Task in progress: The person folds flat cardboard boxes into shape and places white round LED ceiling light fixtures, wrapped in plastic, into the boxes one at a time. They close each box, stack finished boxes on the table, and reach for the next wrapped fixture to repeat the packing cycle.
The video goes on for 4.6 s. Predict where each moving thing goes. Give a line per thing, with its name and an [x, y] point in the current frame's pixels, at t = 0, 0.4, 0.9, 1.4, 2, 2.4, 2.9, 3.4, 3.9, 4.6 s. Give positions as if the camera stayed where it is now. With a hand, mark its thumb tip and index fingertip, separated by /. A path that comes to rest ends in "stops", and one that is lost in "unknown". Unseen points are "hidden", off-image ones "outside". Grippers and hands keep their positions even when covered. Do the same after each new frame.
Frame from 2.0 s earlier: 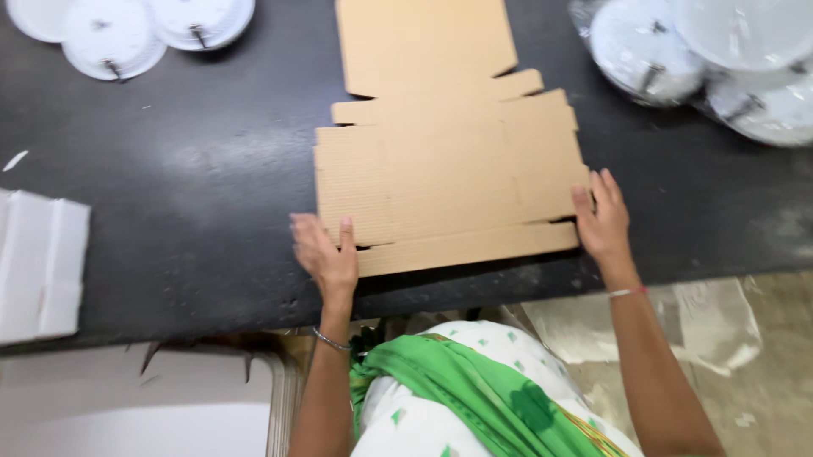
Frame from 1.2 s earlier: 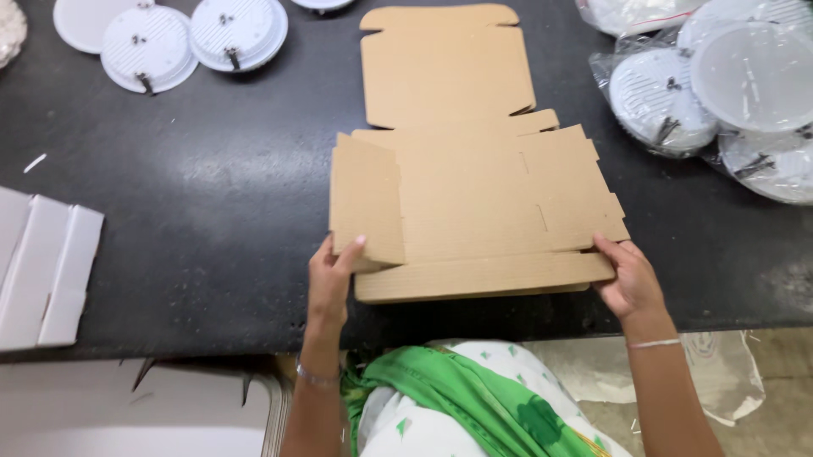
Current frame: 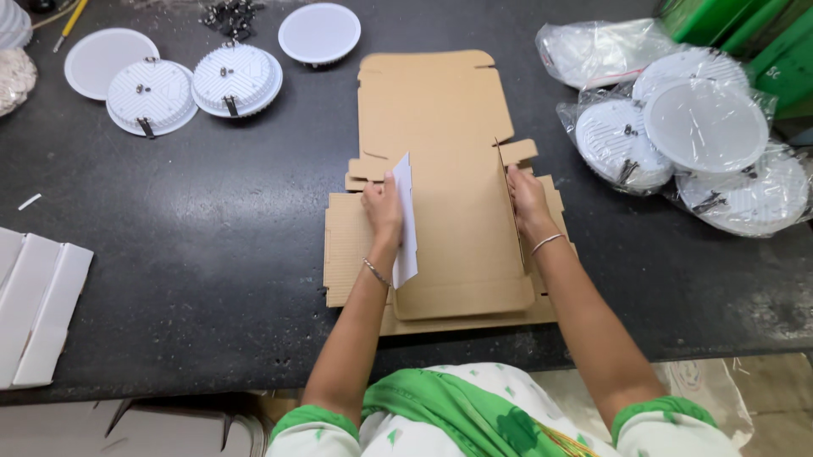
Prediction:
brown and white cardboard box: [457, 209] [453, 215] [451, 219] [448, 220] [445, 224] [446, 216] [456, 212] [458, 214] [454, 229] [452, 251]
left hand: [389, 163]/[380, 171] [413, 195]/[401, 169] [394, 155]/[401, 172] [310, 244]/[327, 244] [437, 337]/[430, 302] [470, 291]/[453, 289] [449, 294]/[442, 243] [423, 319]/[413, 256] [346, 191]/[366, 188] [354, 189]/[390, 191]
right hand: [505, 151]/[498, 164] [484, 184]/[498, 161] [500, 143]/[493, 170] [606, 231]/[566, 238] [491, 354]/[501, 324] [478, 355]/[488, 316] [476, 359]/[480, 324] [477, 328]/[465, 305] [481, 345]/[467, 331] [581, 279]/[581, 270]

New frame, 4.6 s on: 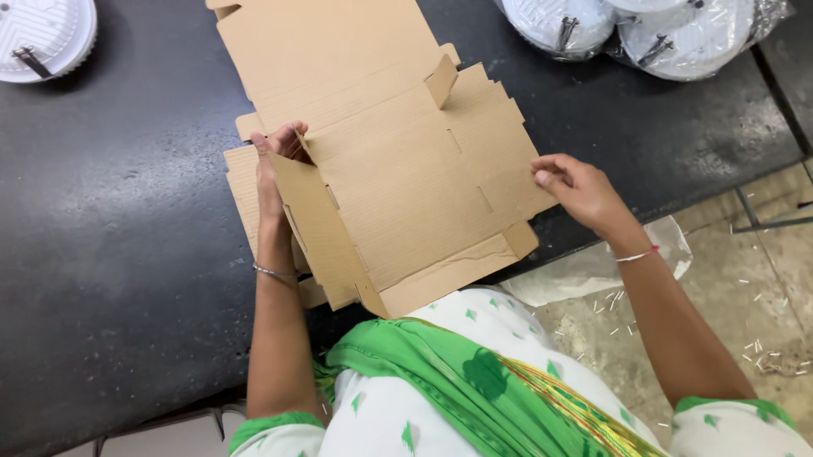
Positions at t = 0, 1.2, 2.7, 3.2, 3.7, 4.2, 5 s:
brown and white cardboard box: [394, 178] [416, 212] [387, 151] [412, 118] [408, 123] [375, 129] [340, 151]
left hand: [253, 137]/[302, 124] [313, 193]/[300, 168] [314, 149]/[275, 124] [378, 209]/[356, 192] [410, 199]/[390, 194] [292, 160]/[290, 120] [343, 253]/[352, 243]
right hand: [536, 172]/[533, 160] [463, 291]/[437, 284] [410, 237]/[417, 214] [449, 207]/[430, 184] [424, 205]/[438, 193] [442, 190]/[426, 172] [465, 192]/[449, 183]

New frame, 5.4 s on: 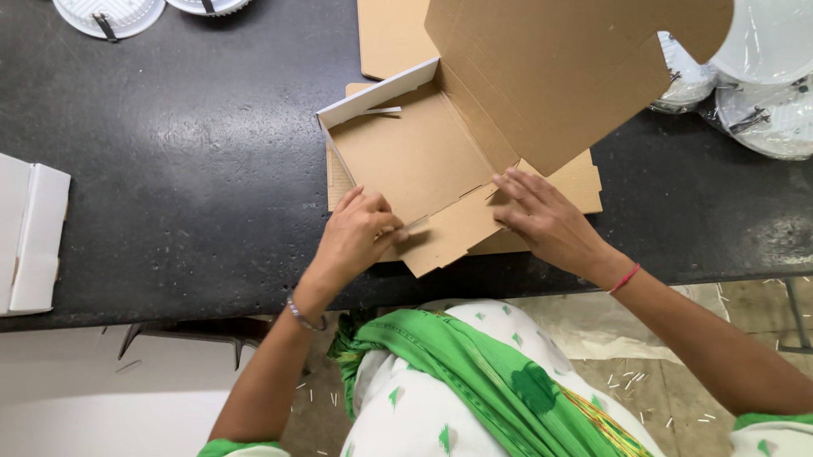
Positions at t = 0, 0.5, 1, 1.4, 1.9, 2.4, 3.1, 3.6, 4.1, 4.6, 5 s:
brown and white cardboard box: [426, 146] [419, 136] [416, 132] [412, 130] [419, 130] [439, 124] [482, 133] [498, 141] [492, 142] [492, 142] [502, 193]
small white cardboard scrap: [384, 112] [384, 112] [384, 112] [384, 112] [384, 112] [384, 112] [384, 112] [471, 160] [488, 170] [478, 159] hidden
left hand: [403, 235]/[398, 227] [403, 197]/[398, 208] [414, 189]/[409, 178] [431, 198]/[419, 185] [449, 196]/[422, 203] [431, 197]/[446, 164] [483, 240]/[498, 224] [495, 232]/[503, 224] [358, 215]/[322, 203] [351, 196]/[337, 181] [404, 188]/[376, 144]
right hand: [507, 226]/[502, 213] [493, 192]/[482, 186] [474, 166]/[465, 160] [460, 193]/[455, 168] [450, 199]/[466, 183] [496, 127]/[485, 123] [455, 172]/[450, 157] [452, 177]/[451, 170] [441, 187]/[435, 151] [437, 173]/[437, 162] [604, 253]/[587, 226]

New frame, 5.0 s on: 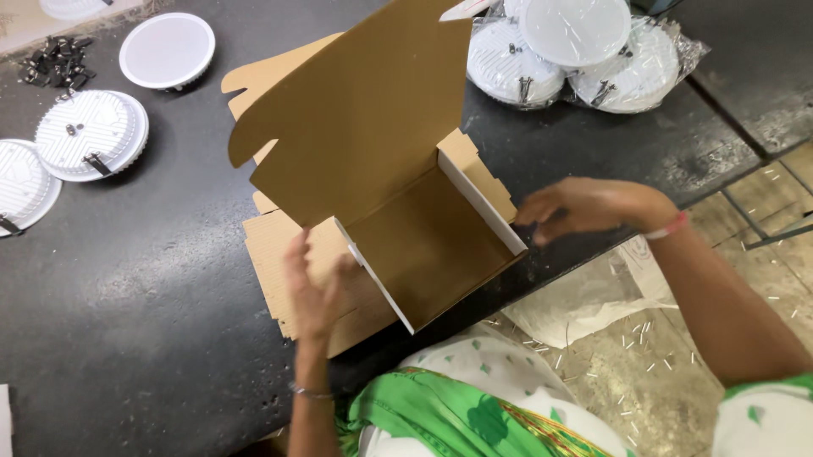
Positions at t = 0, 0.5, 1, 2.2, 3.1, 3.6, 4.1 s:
brown and white cardboard box: [426, 235] [394, 229] [389, 214] [390, 213] [390, 225] [373, 163] [347, 122]
plastic-wrapped round LED light: [574, 23] [577, 16] hidden [395, 227] hidden hidden hidden
left hand: [346, 259]/[305, 231] [327, 244]/[316, 213] [331, 235]/[305, 203] [260, 115]/[238, 109] [378, 328]/[349, 269] [323, 211]/[254, 156] [246, 94]/[237, 99]
right hand: [539, 247]/[517, 228] [542, 65]/[550, 33] [570, 24]/[566, 8] [405, 46]/[430, 41] [489, 268]/[461, 212] [456, 125]/[446, 81] [422, 26]/[419, 21]

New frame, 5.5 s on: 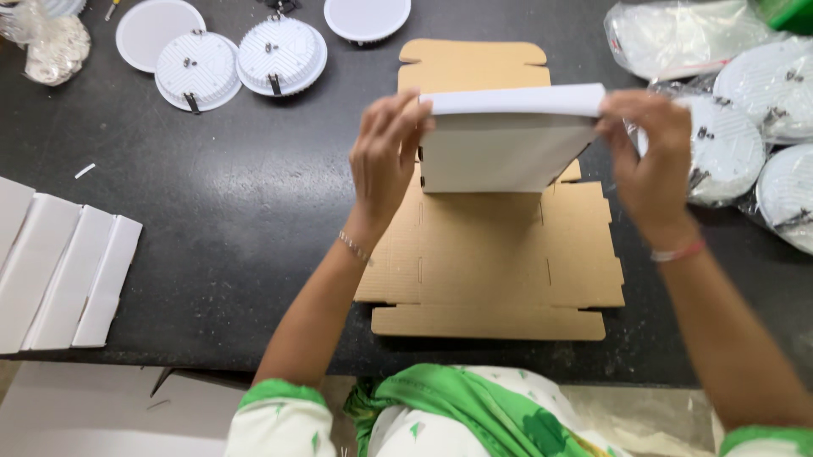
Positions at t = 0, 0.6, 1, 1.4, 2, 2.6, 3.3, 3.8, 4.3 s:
brown and white cardboard box: [506, 137] [501, 143] [503, 143] [498, 137] [498, 144] [508, 151] [494, 225] [371, 210] outside
left hand: [432, 119]/[428, 100] [412, 131]/[423, 107] [423, 152]/[421, 110] [418, 157]/[422, 106] [403, 195]/[421, 106] [460, 247]/[494, 173] [433, 257]/[430, 237] [297, 260]/[278, 254] outside
right hand: [603, 123]/[603, 112] [596, 144]/[599, 140] [560, 183]/[564, 190] [549, 155]/[573, 161] [565, 219]/[579, 210] [598, 252]/[578, 238] [644, 123]/[578, 158] [600, 192]/[586, 202] [586, 189]/[569, 197]

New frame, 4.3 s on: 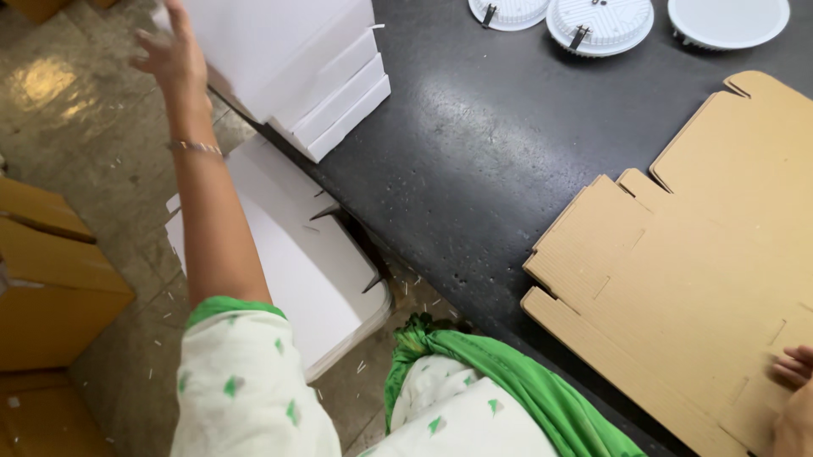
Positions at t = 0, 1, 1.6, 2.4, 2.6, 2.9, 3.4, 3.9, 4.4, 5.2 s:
brown and white cardboard box: [260, 32] [300, 3] [300, 3] [300, 3] [300, 3] [300, 3] hidden hidden hidden hidden
brown and white cardboard box: [705, 260] [705, 260] [707, 287] [695, 290] [699, 281] [711, 297] [696, 296] [693, 283] [671, 297] [672, 307]
left hand: outside/[126, 4] [358, 65]/[332, 36] [537, 263]/[521, 233] [552, 283]/[561, 276] [573, 305]/[588, 273] [637, 384]/[648, 331] [655, 238]/[627, 215] [652, 234]/[658, 199] [675, 253]/[672, 237] [506, 223]/[518, 238]
right hand: outside/[795, 338] [808, 352]/[784, 356] outside outside/[769, 448] [741, 433]/[763, 420] [651, 373]/[713, 365] outside/[801, 336] [772, 314]/outside [746, 302]/[762, 294] outside

